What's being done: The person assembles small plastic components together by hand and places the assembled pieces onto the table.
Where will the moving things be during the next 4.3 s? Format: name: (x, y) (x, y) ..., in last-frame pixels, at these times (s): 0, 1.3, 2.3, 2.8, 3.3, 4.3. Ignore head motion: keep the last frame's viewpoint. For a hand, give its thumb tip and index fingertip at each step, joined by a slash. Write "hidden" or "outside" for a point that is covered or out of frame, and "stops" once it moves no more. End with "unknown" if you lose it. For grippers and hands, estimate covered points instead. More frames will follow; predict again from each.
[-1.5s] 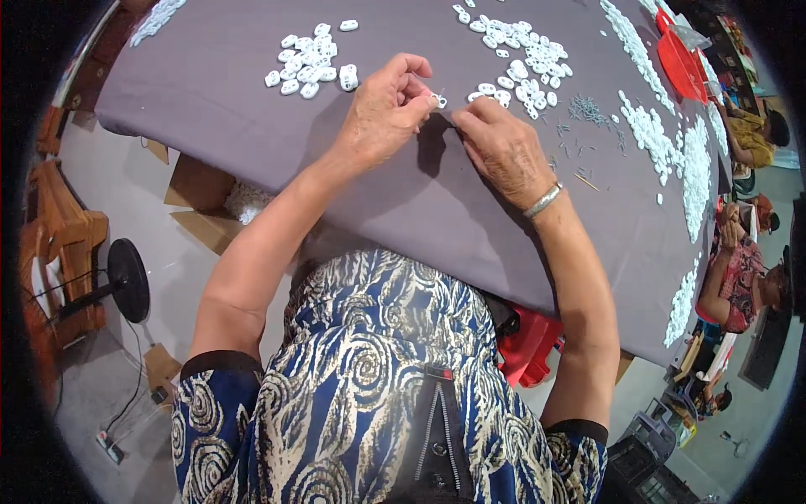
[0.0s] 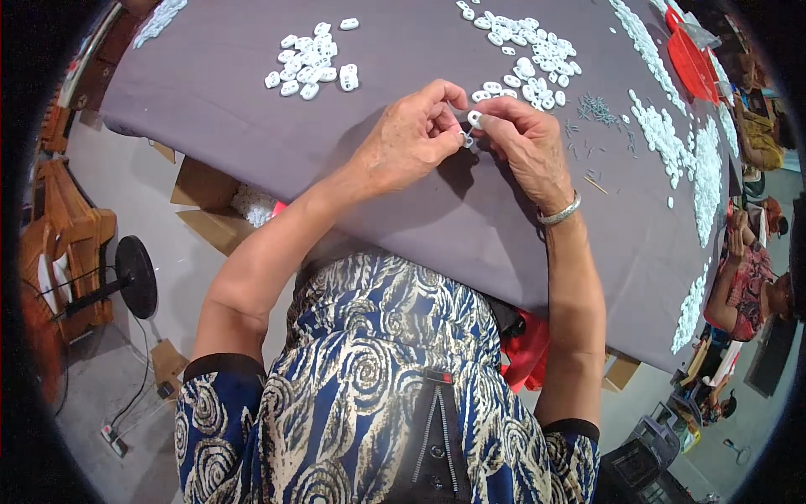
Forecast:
white oval two-hole plastic shell: (475, 118) (475, 119) (497, 116) (505, 164) (497, 151) (493, 114)
right hand: (484, 117)/(473, 114) (485, 120)/(473, 114) (504, 109)/(492, 106) (511, 152)/(508, 145) (513, 143)/(515, 131) (498, 117)/(494, 115)

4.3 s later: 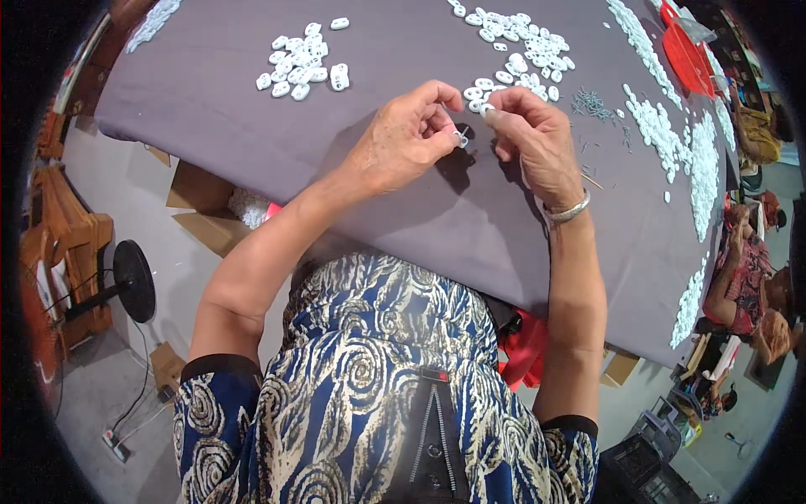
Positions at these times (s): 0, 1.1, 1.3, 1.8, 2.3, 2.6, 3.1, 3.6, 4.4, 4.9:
white oval two-hole plastic shell: (486, 111) (471, 122) (470, 121) (471, 121) (473, 122) (473, 121) (470, 123) (474, 124) (467, 126) (468, 128)
left hand: (453, 137)/(456, 117) (451, 137)/(462, 108) (452, 137)/(461, 108) (455, 137)/(464, 107) (458, 138)/(464, 113) (458, 137)/(465, 113) (460, 137)/(466, 114) (464, 136)/(467, 111) (459, 129)/(456, 107) (459, 125)/(467, 104)
right hand: (491, 114)/(487, 112) (477, 120)/(473, 120) (476, 121)/(472, 120) (478, 120)/(473, 119) (477, 122)/(475, 122) (479, 120)/(476, 121) (475, 123)/(472, 124) (480, 124)/(475, 123) (469, 141)/(469, 118) (470, 141)/(465, 116)

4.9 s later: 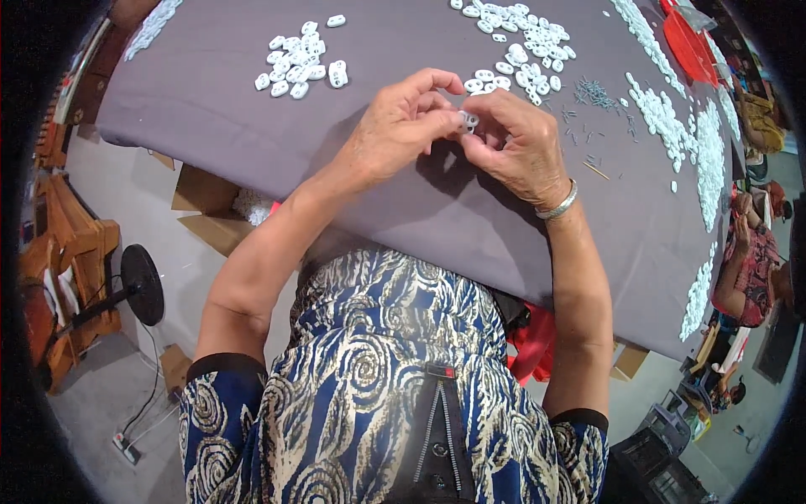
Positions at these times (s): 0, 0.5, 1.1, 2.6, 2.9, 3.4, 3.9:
white oval two-hole plastic shell: (469, 120) (468, 123) (474, 130) (435, 133) (431, 134) hidden hidden
left hand: (459, 117)/(467, 96) (459, 123)/(459, 100) (462, 129)/(469, 101) (421, 83)/(455, 118) (422, 83)/(446, 116) (425, 76)/(443, 110) (448, 97)/(445, 99)
right hand: (471, 133)/(465, 108) (451, 139)/(464, 108) (453, 149)/(470, 129) (420, 139)/(430, 139) (419, 138)/(427, 140) (418, 133)/(426, 138) (449, 118)/(455, 115)

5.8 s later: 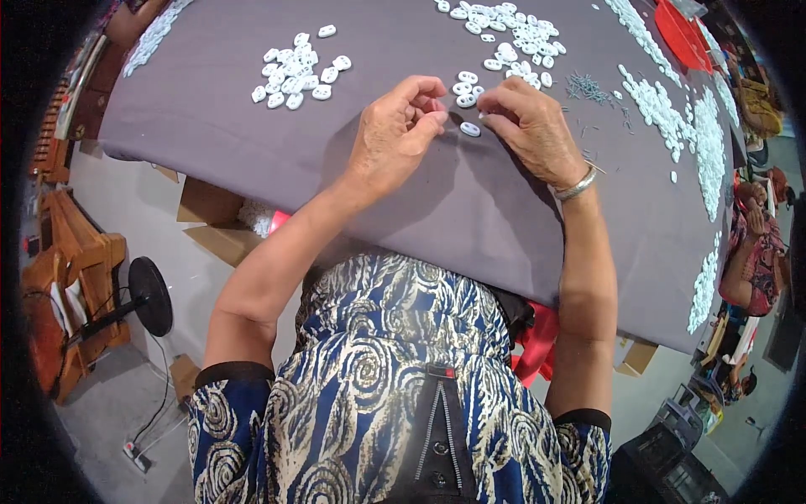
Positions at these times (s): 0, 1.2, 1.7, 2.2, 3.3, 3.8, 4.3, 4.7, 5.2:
small white plastic insert: hidden (453, 111) (447, 112) (450, 123) (474, 140) (476, 143) (473, 144) (466, 144) (440, 102)
tiny metal spring: hidden hidden hidden hidden (477, 129) (476, 134) (472, 136) (467, 135) (442, 93)
left hand: (441, 116)/(441, 93) (446, 120)/(446, 85) (444, 113)/(442, 83) (447, 122)/(446, 90) (466, 140)/(470, 114) (466, 144)/(471, 113) (465, 140)/(466, 112) (462, 139)/(461, 112) (429, 102)/(424, 75)
right hand: (495, 113)/(494, 102) (466, 107)/(461, 109) (456, 107)/(453, 111) (549, 89)/(549, 91) (488, 123)/(485, 121) (482, 129)/(479, 133) (476, 130)/(477, 134) (476, 132)/(476, 133) (489, 115)/(490, 111)

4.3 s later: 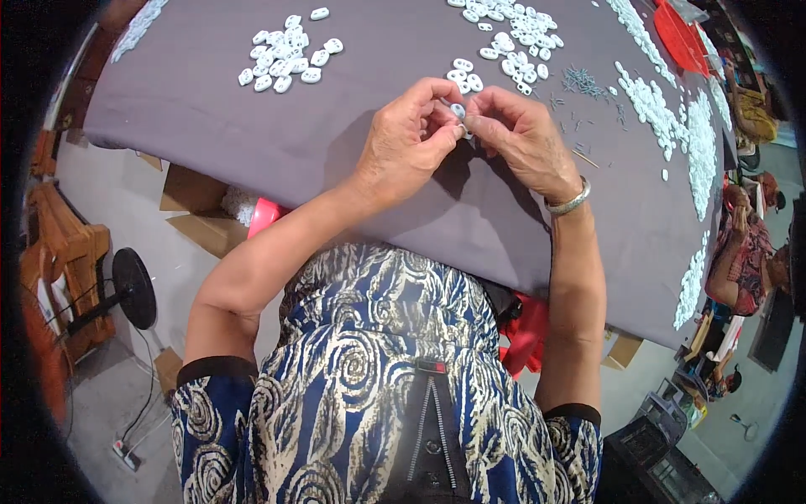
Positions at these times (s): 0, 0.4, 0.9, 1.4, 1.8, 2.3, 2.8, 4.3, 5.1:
white oval two-hole plastic shell: (457, 112) (457, 112) (457, 112) (456, 113) (470, 113) (488, 114) (467, 107) (458, 116) (456, 120)
small white plastic insert: (465, 132) (458, 132) (433, 89) (433, 89) (443, 101) (453, 116) (459, 131) stops
tiny metal spring: (465, 125) (459, 123) (435, 80) (435, 80) (445, 92) (455, 107) (463, 120) hidden hidden
left hand: (456, 128)/(459, 100) (454, 127)/(454, 100) (421, 88)/(417, 61) (423, 89)/(418, 63) (433, 100)/(429, 72) (445, 114)/(442, 88) (453, 125)/(454, 96) (448, 122)/(450, 94) (453, 118)/(456, 97)
right hand: (469, 118)/(469, 122) (468, 120)/(469, 122) (483, 104)/(483, 100) (466, 113)/(472, 106) (490, 110)/(488, 97) (494, 113)/(499, 101) (474, 105)/(468, 106) (457, 129)/(457, 107) (454, 132)/(453, 106)

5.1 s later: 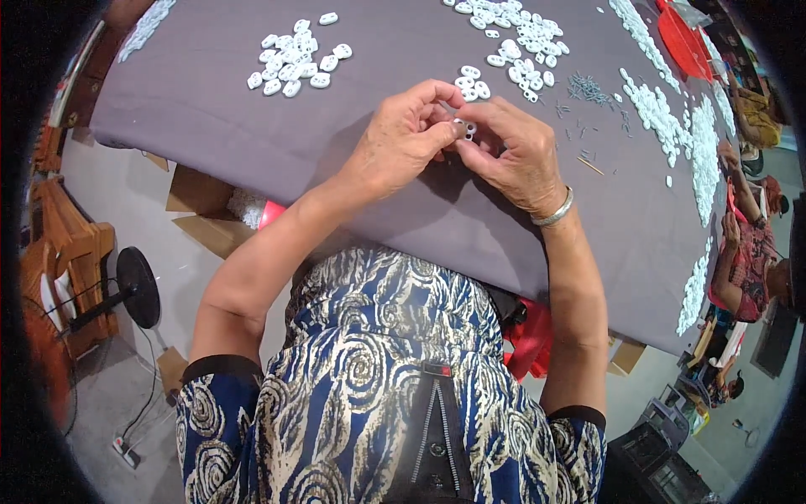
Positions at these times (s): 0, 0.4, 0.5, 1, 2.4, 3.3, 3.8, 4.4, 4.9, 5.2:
white oval two-hole plastic shell: (465, 127) (465, 133) (464, 132) (461, 137) hidden hidden hidden (340, 64) stops
small white plastic insert: hidden hidden hidden hidden (530, 95) (530, 95) (525, 93) (456, 114) stops
left hand: (462, 125)/(464, 104) (461, 130)/(469, 113) (460, 128)/(470, 113) (455, 112)/(476, 103) (464, 89)/(471, 110) (388, 63)/(388, 60) (390, 69)/(389, 50) (455, 124)/(460, 94) (453, 113)/(456, 87) (454, 115)/(456, 88)
right hand: (462, 138)/(462, 113) (451, 147)/(464, 125) (449, 147)/(465, 128) (440, 145)/(452, 139) (438, 142)/(438, 121) (466, 108)/(473, 106) (529, 98)/(535, 93) (462, 116)/(462, 113) (472, 114)/(465, 119) (469, 114)/(463, 119)

